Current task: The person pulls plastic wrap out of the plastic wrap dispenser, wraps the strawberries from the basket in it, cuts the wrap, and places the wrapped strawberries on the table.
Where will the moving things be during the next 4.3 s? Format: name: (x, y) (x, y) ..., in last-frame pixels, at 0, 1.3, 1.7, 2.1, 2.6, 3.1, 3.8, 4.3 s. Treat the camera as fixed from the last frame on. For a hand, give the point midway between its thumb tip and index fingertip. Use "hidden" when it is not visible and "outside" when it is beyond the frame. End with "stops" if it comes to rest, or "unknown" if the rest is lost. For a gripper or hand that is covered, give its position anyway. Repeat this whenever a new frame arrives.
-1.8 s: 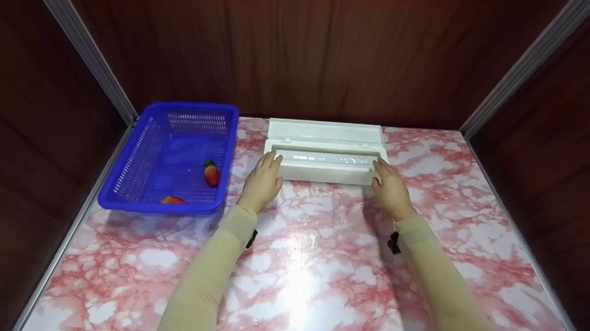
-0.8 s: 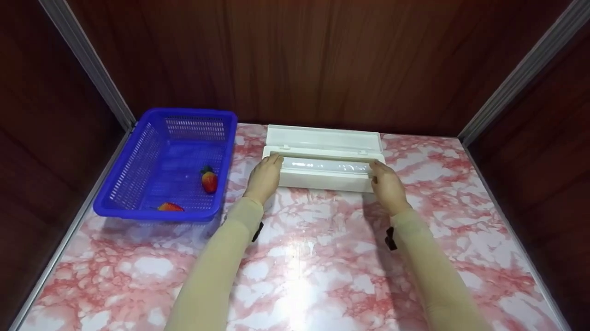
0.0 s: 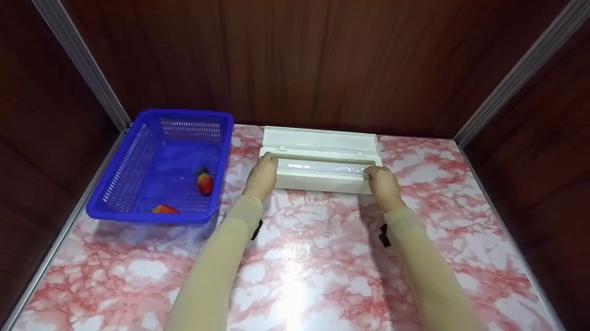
clear plastic wrap: (322, 168) (322, 168) (322, 167) (323, 165) (322, 162) (322, 161) (323, 158) (324, 156)
right hand: (373, 171) (373, 169) (377, 167) (379, 165) (375, 159) (375, 156) (377, 149) (380, 146)

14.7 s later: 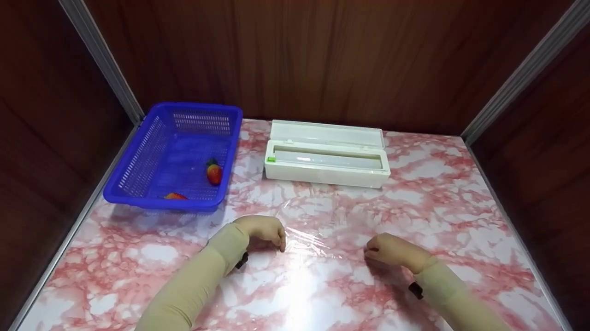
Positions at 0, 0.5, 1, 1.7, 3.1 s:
left hand: (284, 244) (286, 242) (283, 245) (281, 249) (251, 196)
right hand: (374, 253) (375, 252) (375, 255) (372, 252) (322, 254)

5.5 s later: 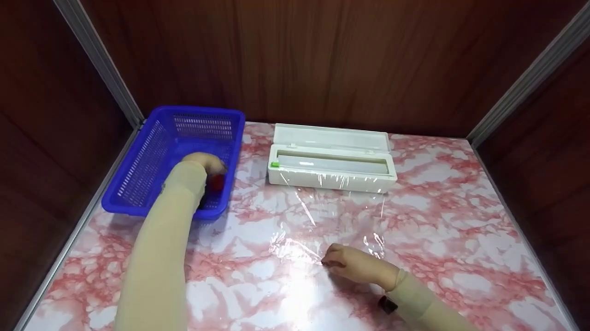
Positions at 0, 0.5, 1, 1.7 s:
red strawberry with green top: hidden hidden (212, 175) (218, 134)

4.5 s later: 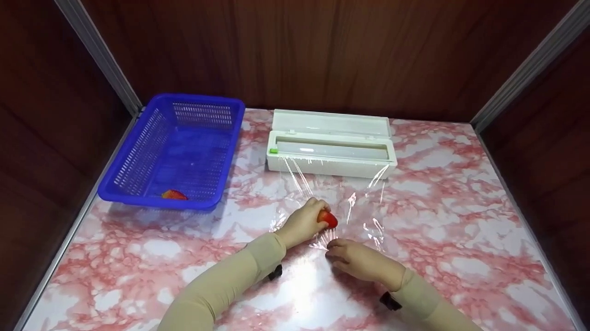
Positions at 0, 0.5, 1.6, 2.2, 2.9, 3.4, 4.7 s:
clear plastic wrap: (330, 211) (330, 211) (329, 210) (329, 201) (329, 197) stops
left hand: (334, 214) (331, 216) (327, 217) (326, 217) (323, 214) (327, 218) (322, 215)
right hand: (334, 257) (334, 256) (334, 242) (333, 223) (331, 212) (333, 211) (322, 216)

